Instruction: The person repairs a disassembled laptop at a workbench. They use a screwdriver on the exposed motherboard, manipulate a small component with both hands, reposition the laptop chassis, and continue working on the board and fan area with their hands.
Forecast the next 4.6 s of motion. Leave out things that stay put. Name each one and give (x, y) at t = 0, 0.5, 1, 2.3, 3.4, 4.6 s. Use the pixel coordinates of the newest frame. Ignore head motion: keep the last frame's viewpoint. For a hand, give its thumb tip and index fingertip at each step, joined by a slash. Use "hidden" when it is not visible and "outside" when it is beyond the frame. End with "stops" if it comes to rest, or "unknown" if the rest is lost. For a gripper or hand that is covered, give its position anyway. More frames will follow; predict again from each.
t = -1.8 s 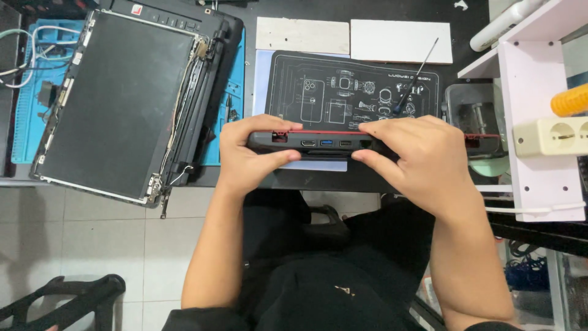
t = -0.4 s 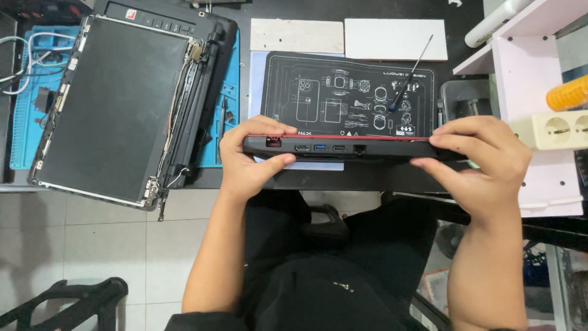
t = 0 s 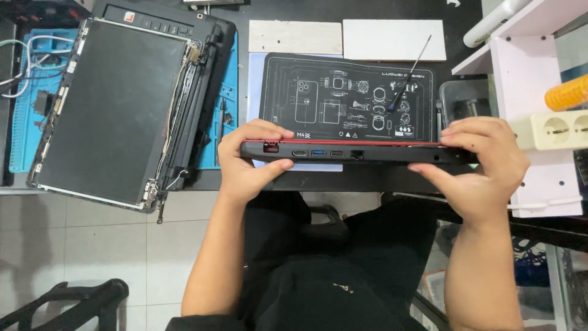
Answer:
red laptop chassis with motherboard: (364, 143) (364, 140) (362, 137) (321, 106) (326, 106) (331, 129)
black laptop bottom cover: (364, 157) (363, 155) (362, 153) (330, 129) (332, 125) (353, 35)
left hand: (292, 162)/(278, 138) (290, 157)/(276, 134) (293, 154)/(277, 132) (274, 94)/(248, 71) (269, 94)/(250, 70) (280, 35)/(272, 29)
right hand: (411, 162)/(448, 141) (420, 160)/(437, 138) (415, 160)/(437, 142) (397, 93)/(396, 85) (406, 85)/(399, 91) (373, 90)/(366, 81)

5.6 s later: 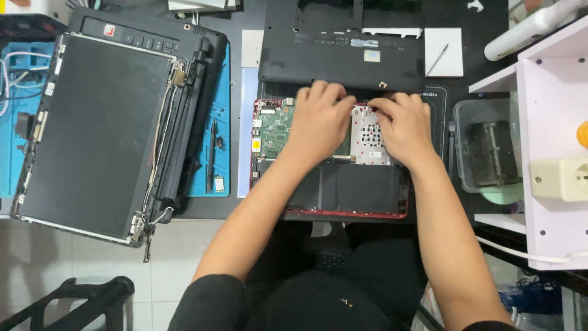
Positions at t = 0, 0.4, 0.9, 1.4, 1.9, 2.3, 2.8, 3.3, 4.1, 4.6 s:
red laptop chassis with motherboard: (333, 160) (332, 158) (336, 157) (342, 167) (341, 171) (338, 168) (337, 167) stops
left hand: (348, 112)/(352, 100) (351, 110)/(351, 103) (359, 102)/(359, 94) (368, 136)/(375, 124) (367, 127)/(372, 119) (366, 121)/(369, 113) (371, 113)/(369, 108) (374, 109)/(371, 103) (372, 107)/(368, 104) (364, 109)/(363, 108)
right hand: (381, 114)/(372, 104) (378, 112)/(384, 99) (393, 109)/(402, 98) (413, 134)/(418, 129) (406, 113)/(402, 113) (400, 113)/(390, 110) (399, 111)/(389, 104) (397, 112)/(393, 108) (388, 115)/(381, 112) (388, 112)/(381, 107)

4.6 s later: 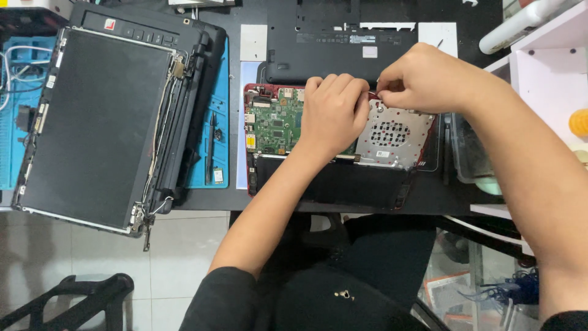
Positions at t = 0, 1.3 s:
left hand: (365, 94)/(364, 93) (348, 108)/(355, 90)
right hand: (389, 97)/(382, 93) (371, 93)/(377, 96)

